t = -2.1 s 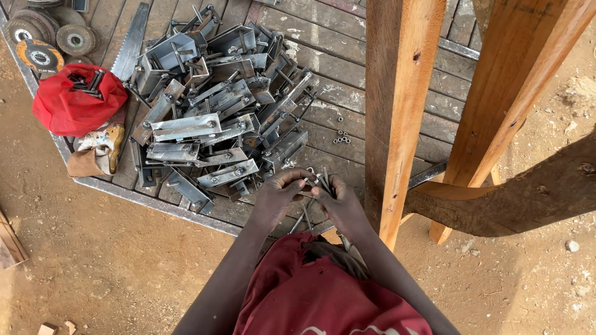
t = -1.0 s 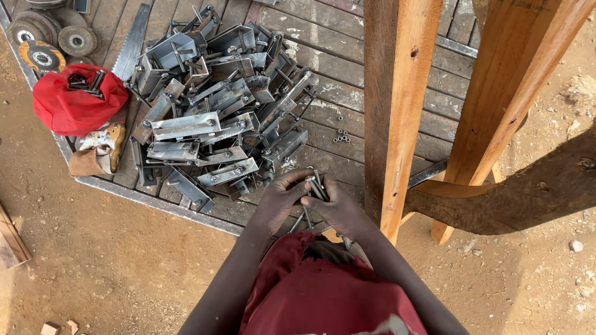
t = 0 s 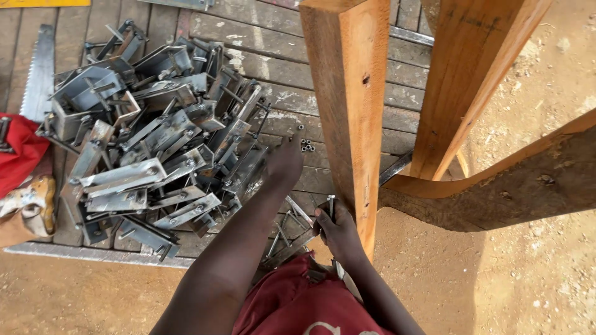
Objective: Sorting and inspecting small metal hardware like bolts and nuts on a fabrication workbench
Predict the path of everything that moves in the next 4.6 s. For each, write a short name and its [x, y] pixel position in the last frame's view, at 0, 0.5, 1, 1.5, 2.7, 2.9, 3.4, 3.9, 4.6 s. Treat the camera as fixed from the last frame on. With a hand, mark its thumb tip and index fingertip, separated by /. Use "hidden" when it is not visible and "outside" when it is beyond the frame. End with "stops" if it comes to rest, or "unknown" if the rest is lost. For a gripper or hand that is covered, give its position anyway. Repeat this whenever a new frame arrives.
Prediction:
bunch of steel bolts: [331, 207] [326, 193] [310, 205] [316, 216] [310, 204] [309, 202] [317, 189] [314, 192] [318, 214]
left hand: [304, 156]/[296, 146] [296, 165]/[297, 158] [280, 194]/[283, 186] [292, 210]/[299, 200] [288, 197]/[292, 198] [281, 196]/[292, 185] [297, 217]/[299, 226] [284, 240]/[286, 239] [296, 149]/[296, 150]
right hand: [316, 208]/[315, 215] [313, 194]/[316, 204] [291, 208]/[300, 214] [301, 217]/[303, 225] [295, 203]/[304, 216] [297, 204]/[300, 215] [312, 186]/[311, 195] [312, 187]/[309, 193] [310, 208]/[312, 214]

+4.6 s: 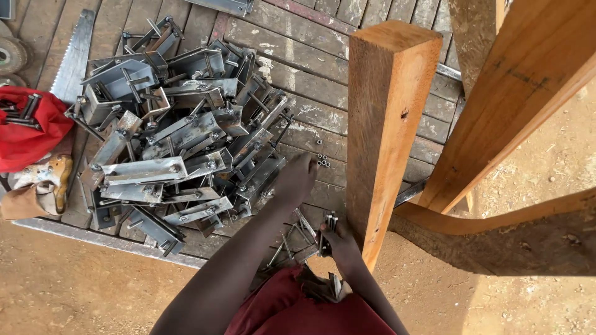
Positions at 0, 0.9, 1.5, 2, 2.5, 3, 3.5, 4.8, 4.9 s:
bunch of steel bolts: [328, 233] [318, 215] [314, 238] [315, 248] [322, 250] [323, 228] [320, 225] [296, 234] [299, 238]
long steel bolt: hidden [297, 222] [293, 244] [298, 249] [306, 251] [307, 231] hidden hidden hidden
small hex nut: [319, 141] [283, 201] hidden hidden hidden hidden hidden hidden hidden
left hand: [316, 165]/[315, 166] [285, 201]/[287, 203] [288, 231]/[291, 222] [294, 248]/[299, 238] [307, 244]/[303, 248] [301, 221]/[311, 219] [318, 164]/[314, 156] [264, 228]/[270, 222] [266, 234]/[270, 228]
right hand: [321, 226]/[322, 231] [304, 221]/[309, 226] [304, 242]/[305, 258] [305, 248]/[306, 259] [306, 253]/[311, 257] [311, 230]/[313, 238] [314, 231]/[321, 231] [310, 238]/[311, 245] [293, 247]/[308, 241]

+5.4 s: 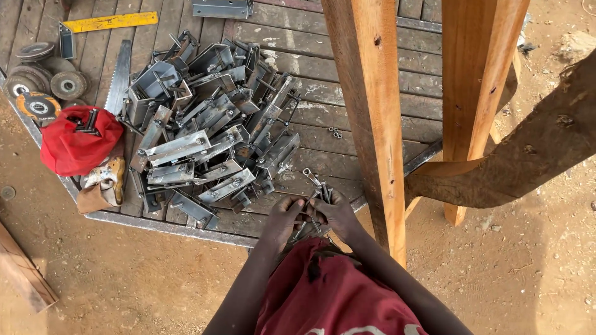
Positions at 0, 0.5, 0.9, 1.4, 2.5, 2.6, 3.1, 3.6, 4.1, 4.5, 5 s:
bunch of steel bolts: [323, 194] [322, 196] [325, 187] [321, 192] [316, 192] [317, 191] [328, 185] [326, 188] [336, 186] [330, 190] [319, 189]
long steel bolt: [307, 208] [299, 204] [300, 193] [301, 196] [301, 191] [302, 191] [312, 191] [306, 191] hidden hidden hidden
left hand: [300, 200]/[306, 200] [287, 196]/[294, 189] [286, 191]/[291, 183] [292, 192]/[295, 184] [296, 182]/[300, 197] [296, 181]/[301, 194] [298, 189]/[311, 188] [293, 189]/[303, 177] [289, 193]/[290, 188] [304, 210]/[302, 211] [294, 191]/[294, 192]
right hand: [308, 199]/[311, 202] [304, 204]/[310, 204] [308, 197]/[315, 199] [307, 202]/[310, 205] [315, 199]/[319, 189] [313, 198]/[319, 188] [316, 188]/[323, 199] [314, 192]/[322, 203] [332, 188]/[334, 197] [323, 194]/[339, 187] [328, 195]/[321, 184]

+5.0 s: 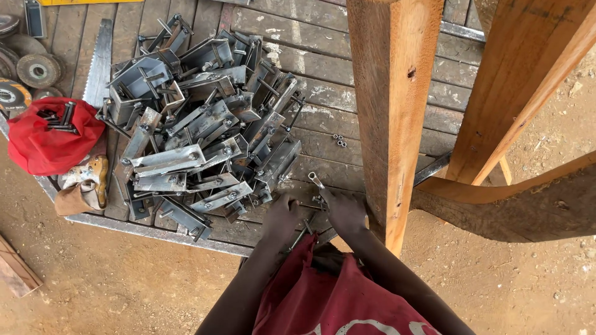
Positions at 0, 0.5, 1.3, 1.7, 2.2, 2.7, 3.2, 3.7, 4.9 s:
bunch of steel bolts: [321, 200] [329, 198] [343, 193] [326, 195] [330, 211] [330, 204] [330, 204] [322, 211] [344, 206]
long steel bolt: [308, 228] [308, 228] [308, 228] [308, 228] [308, 228] [308, 228] [308, 228] [310, 212] hidden
left hand: [296, 203]/[295, 202] [335, 138]/[340, 130] [304, 171]/[306, 175] [294, 186]/[300, 184] [307, 200]/[310, 195] [301, 196]/[312, 187] [303, 188]/[307, 184] [310, 210]/[303, 207] [321, 150]/[320, 137]
right hand: [330, 206]/[323, 194] [317, 187]/[315, 190] [329, 194]/[336, 201] [313, 201]/[317, 207] [320, 212]/[328, 200] [318, 204]/[322, 218] [318, 203]/[323, 215] [310, 219]/[326, 206] [332, 207]/[337, 213]

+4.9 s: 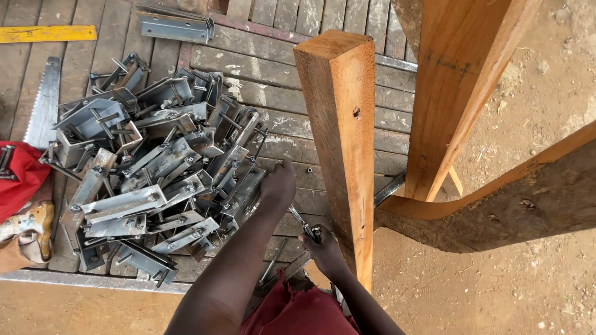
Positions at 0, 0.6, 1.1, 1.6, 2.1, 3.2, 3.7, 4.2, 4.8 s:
bunch of steel bolts: [313, 234] [309, 223] [298, 240] [303, 240] [312, 248] [309, 239] [305, 219] [304, 232] [301, 237]
long steel bolt: [268, 270] [268, 270] [268, 270] [268, 270] [268, 270] [268, 270] [268, 270] [290, 248] hidden
long steel bolt: hidden [289, 218] [276, 237] [284, 246] [296, 253] [289, 243] hidden hidden hidden
left hand: [287, 179]/[285, 167] [278, 205]/[281, 206] [266, 216]/[270, 218] [279, 233]/[282, 229] [287, 239]/[293, 235] [278, 236]/[292, 228] [283, 233]/[275, 233] [290, 221]/[288, 223] [292, 178]/[287, 165]
right hand: [301, 236]/[306, 241] [300, 222]/[304, 226] [281, 246]/[288, 249] [293, 250]/[293, 238] [298, 249]/[296, 257] [295, 244]/[300, 249] [293, 225]/[295, 228] [290, 234]/[291, 237] [302, 239]/[306, 229]

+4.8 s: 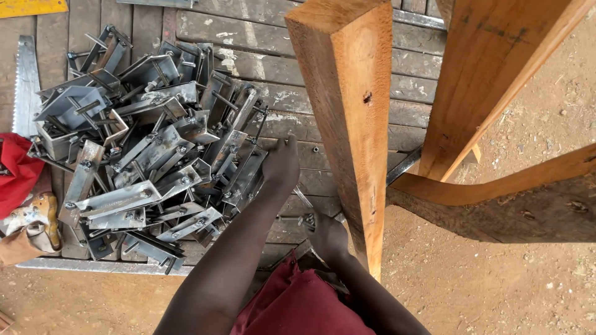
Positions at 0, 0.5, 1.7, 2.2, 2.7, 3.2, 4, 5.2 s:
bunch of steel bolts: [308, 221] hidden [297, 233] [282, 263] [289, 265] [292, 243] [293, 238] [297, 227]
long steel bolt: hidden hidden [287, 257] [263, 265] [263, 269] [275, 251] [272, 245] [275, 234]
small hex nut: hidden hidden hidden [256, 235] [258, 237] [267, 231] [263, 218] [266, 211]
left hand: [297, 161]/[291, 147] [293, 194]/[288, 192] [279, 245]/[280, 242] [248, 241]/[253, 233] [254, 247]/[259, 235] [262, 238]/[267, 231] [264, 223]/[261, 231] [264, 215]/[266, 216]
right hand: [309, 224]/[314, 213] [299, 222]/[299, 230] [270, 246]/[289, 226] [274, 270]/[283, 268] [280, 275]/[287, 273] [289, 255]/[288, 227] [279, 254]/[295, 215] [283, 241]/[293, 214]

